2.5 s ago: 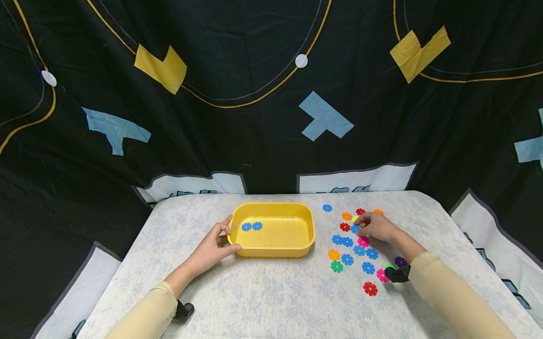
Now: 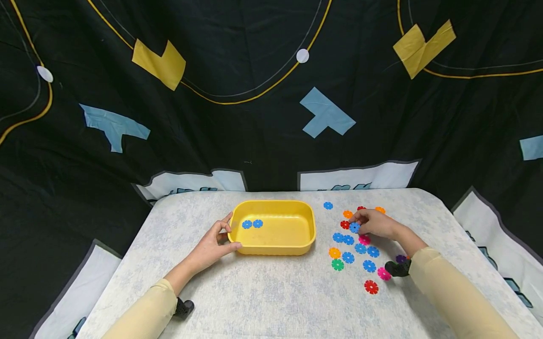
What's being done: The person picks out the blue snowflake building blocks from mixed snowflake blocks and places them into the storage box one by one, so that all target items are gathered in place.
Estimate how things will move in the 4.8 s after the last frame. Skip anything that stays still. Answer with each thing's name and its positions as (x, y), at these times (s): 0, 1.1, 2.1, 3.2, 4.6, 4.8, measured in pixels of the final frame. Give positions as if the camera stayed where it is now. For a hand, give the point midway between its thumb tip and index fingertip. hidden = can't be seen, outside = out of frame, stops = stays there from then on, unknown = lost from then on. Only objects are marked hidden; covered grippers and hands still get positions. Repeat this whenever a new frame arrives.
blue snowflake block: (355, 227) (355, 226) (352, 210) (325, 196) (289, 192) (284, 192)
right hand: (346, 226) (346, 226) (343, 209) (318, 195) (282, 192) (279, 192)

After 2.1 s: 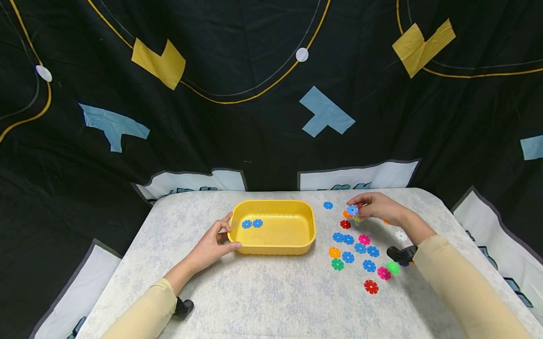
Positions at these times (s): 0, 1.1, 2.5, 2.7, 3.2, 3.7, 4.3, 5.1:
blue snowflake block: (352, 210) (325, 196) (289, 192) (284, 192) (277, 198) (269, 203) (263, 215) (267, 224)
right hand: (343, 208) (318, 195) (282, 191) (279, 192) (271, 197) (263, 203) (257, 214) (261, 224)

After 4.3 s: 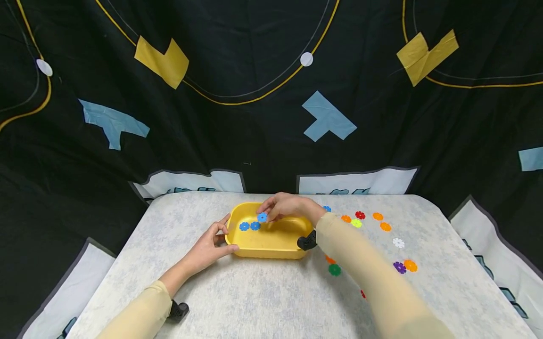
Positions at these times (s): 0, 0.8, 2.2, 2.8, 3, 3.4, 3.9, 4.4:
right hand: (256, 217) (260, 226) (264, 218) (271, 210) (277, 206) (292, 199) (308, 193) (317, 192)

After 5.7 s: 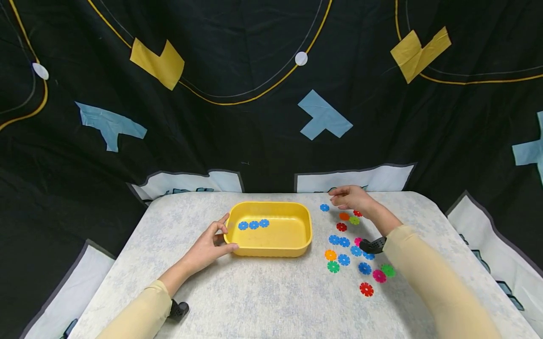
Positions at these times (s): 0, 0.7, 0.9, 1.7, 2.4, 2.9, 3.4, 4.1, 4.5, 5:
right hand: (323, 197) (323, 202) (322, 204) (321, 205) (317, 206) stops

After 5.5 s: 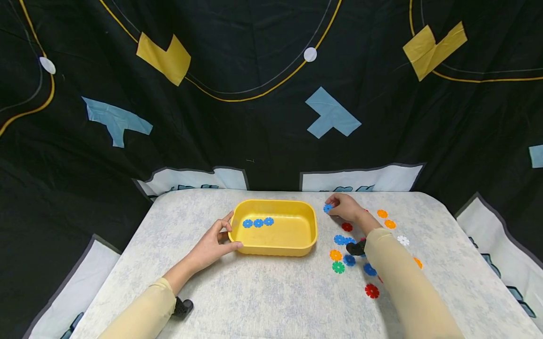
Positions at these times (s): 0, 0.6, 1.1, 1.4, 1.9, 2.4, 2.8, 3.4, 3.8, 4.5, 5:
blue snowflake block: (327, 208) (328, 209) (328, 209) (329, 209) (329, 209) (328, 209) (328, 210) (329, 209) (331, 203) (325, 198) (312, 200)
right hand: (321, 208) (322, 209) (323, 208) (322, 208) (322, 208) (322, 207) (322, 208) (324, 206) (324, 200) (319, 194) (306, 195)

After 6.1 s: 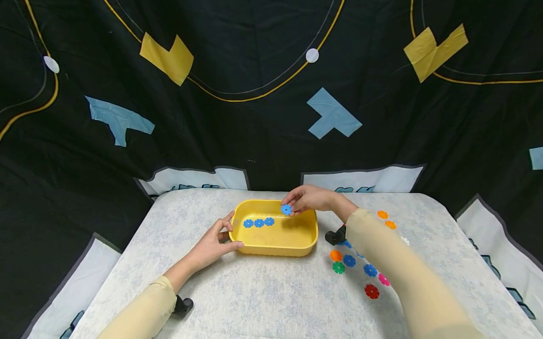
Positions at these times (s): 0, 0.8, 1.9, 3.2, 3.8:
blue snowflake block: (287, 209) (279, 221) stops
right hand: (280, 207) (274, 218) (275, 220) (290, 203) (330, 207)

